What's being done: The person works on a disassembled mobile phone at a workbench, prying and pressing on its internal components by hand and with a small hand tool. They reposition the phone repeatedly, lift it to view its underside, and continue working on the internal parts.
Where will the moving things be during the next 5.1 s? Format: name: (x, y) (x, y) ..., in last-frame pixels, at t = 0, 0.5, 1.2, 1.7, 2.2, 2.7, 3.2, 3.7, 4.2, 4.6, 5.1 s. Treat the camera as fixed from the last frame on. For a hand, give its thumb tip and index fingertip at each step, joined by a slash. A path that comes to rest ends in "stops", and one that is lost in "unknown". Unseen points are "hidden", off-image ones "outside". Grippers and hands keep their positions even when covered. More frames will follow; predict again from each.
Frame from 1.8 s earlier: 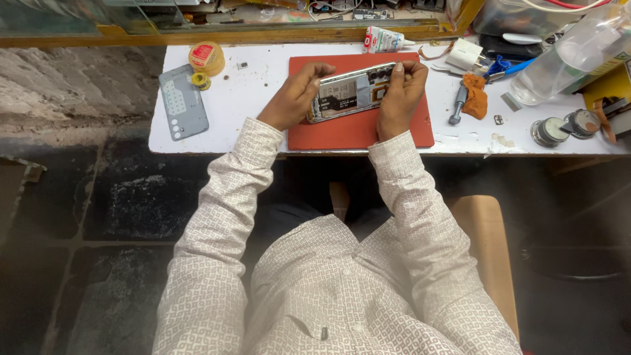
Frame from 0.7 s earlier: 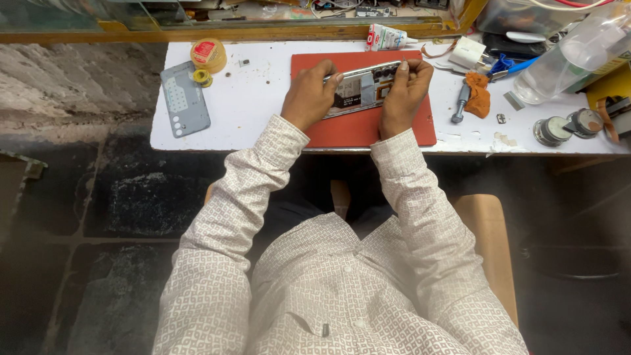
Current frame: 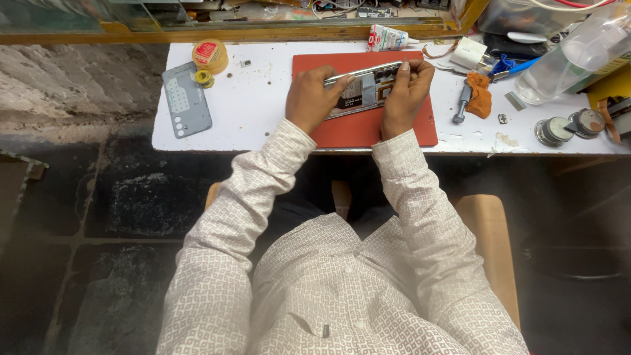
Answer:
left hand: (349, 79)/(338, 88) (337, 78)/(338, 80) (346, 77)/(340, 82) (333, 80)/(336, 81) (345, 75)/(336, 90) (326, 83)/(336, 80) (330, 82)/(339, 83) (347, 77)/(332, 87) (342, 79)/(331, 85) (324, 82)/(327, 81) (328, 98)/(332, 98)

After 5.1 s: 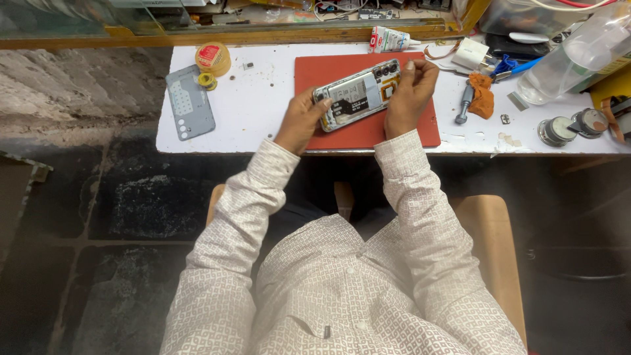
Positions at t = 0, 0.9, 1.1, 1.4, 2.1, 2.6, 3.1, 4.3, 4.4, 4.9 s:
disassembled mobile phone: (358, 95) (368, 91) (369, 90) stops
left hand: (330, 99)/(334, 100) (347, 108)/(349, 98) (351, 113)/(352, 99) stops
right hand: (412, 62)/(412, 64) (361, 86)/(363, 86) (363, 86)/(365, 86) (353, 93)/(355, 93) (352, 93)/(354, 92) (364, 84)/(364, 83) (358, 89)/(360, 91) (359, 92)/(359, 92) (359, 91)/(360, 92) (361, 89)/(361, 87)

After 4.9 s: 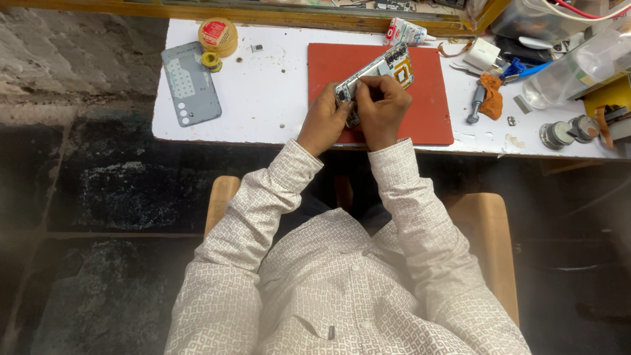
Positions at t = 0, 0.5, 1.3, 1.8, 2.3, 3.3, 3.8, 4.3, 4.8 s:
left hand: (352, 102)/(351, 91) (349, 98)/(349, 89) (351, 104)/(349, 93) (349, 101)/(350, 92) (348, 102)/(348, 90) (348, 98)/(351, 90) (331, 72)/(341, 78) (354, 64)/(333, 78) (334, 64)/(328, 70)
right hand: (362, 81)/(363, 79) (349, 90)/(352, 91) (362, 82)/(363, 81) (356, 86)/(359, 85) (350, 93)/(352, 90) (420, 54)/(415, 57) (409, 56)/(406, 60) stops

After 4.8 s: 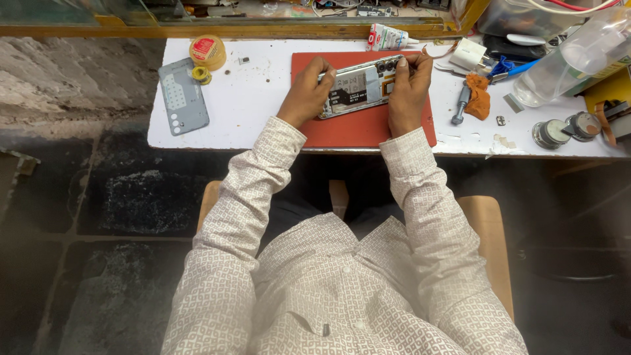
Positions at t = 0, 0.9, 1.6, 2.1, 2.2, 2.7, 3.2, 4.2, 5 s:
disassembled mobile phone: (361, 87) (361, 87) (358, 88) (360, 84) (361, 84) (366, 82) (371, 80) stops
left hand: (333, 71)/(328, 78) (330, 74)/(335, 76) (304, 65)/(316, 71) (337, 91)/(337, 84) (342, 90)/(341, 86) (346, 91)/(346, 82) (345, 88)/(348, 88) (346, 90)/(348, 88) (348, 92)/(349, 88)
right hand: (404, 59)/(402, 63) (405, 59)/(404, 64) (403, 61)/(403, 65) (404, 58)/(404, 64) (391, 64)/(394, 65) (351, 81)/(350, 76) (339, 89)/(338, 83) stops

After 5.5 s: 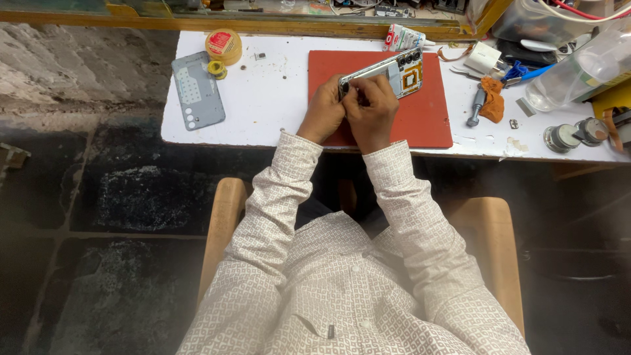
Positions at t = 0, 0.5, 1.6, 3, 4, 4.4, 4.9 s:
disassembled mobile phone: (380, 80) (380, 80) (381, 80) (384, 84) (381, 83) (356, 74) (360, 60)
left hand: (356, 91)/(358, 88) (357, 92)/(358, 89) (360, 94)/(358, 89) (364, 97)/(362, 86) (359, 99)/(356, 90) (333, 69)/(336, 63) (326, 35)/(358, 6)
right hand: (352, 89)/(353, 82) (358, 86)/(358, 81) (359, 84)/(360, 85) (406, 67)/(406, 65) (386, 73)/(384, 71) (411, 65)/(411, 64) (394, 71)/(393, 70)

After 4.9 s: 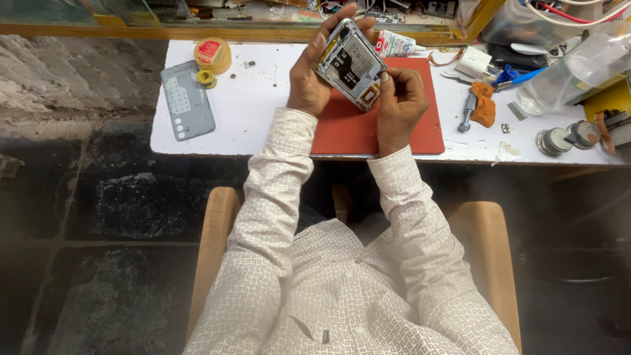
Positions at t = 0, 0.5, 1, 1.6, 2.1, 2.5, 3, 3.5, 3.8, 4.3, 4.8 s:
disassembled mobile phone: (352, 65) (348, 86) (354, 83) stops
left hand: (317, 41)/(348, 11) (285, 58)/(338, 37) (304, 52)/(343, 36) (311, 54)/(348, 37) stops
right hand: (386, 75)/(386, 74) (374, 78)/(374, 77) (332, 68)/(334, 64) (333, 75)/(333, 69) (337, 72)/(336, 67) (336, 73)/(336, 67) (334, 73)/(335, 70) (335, 72)/(335, 68) stops

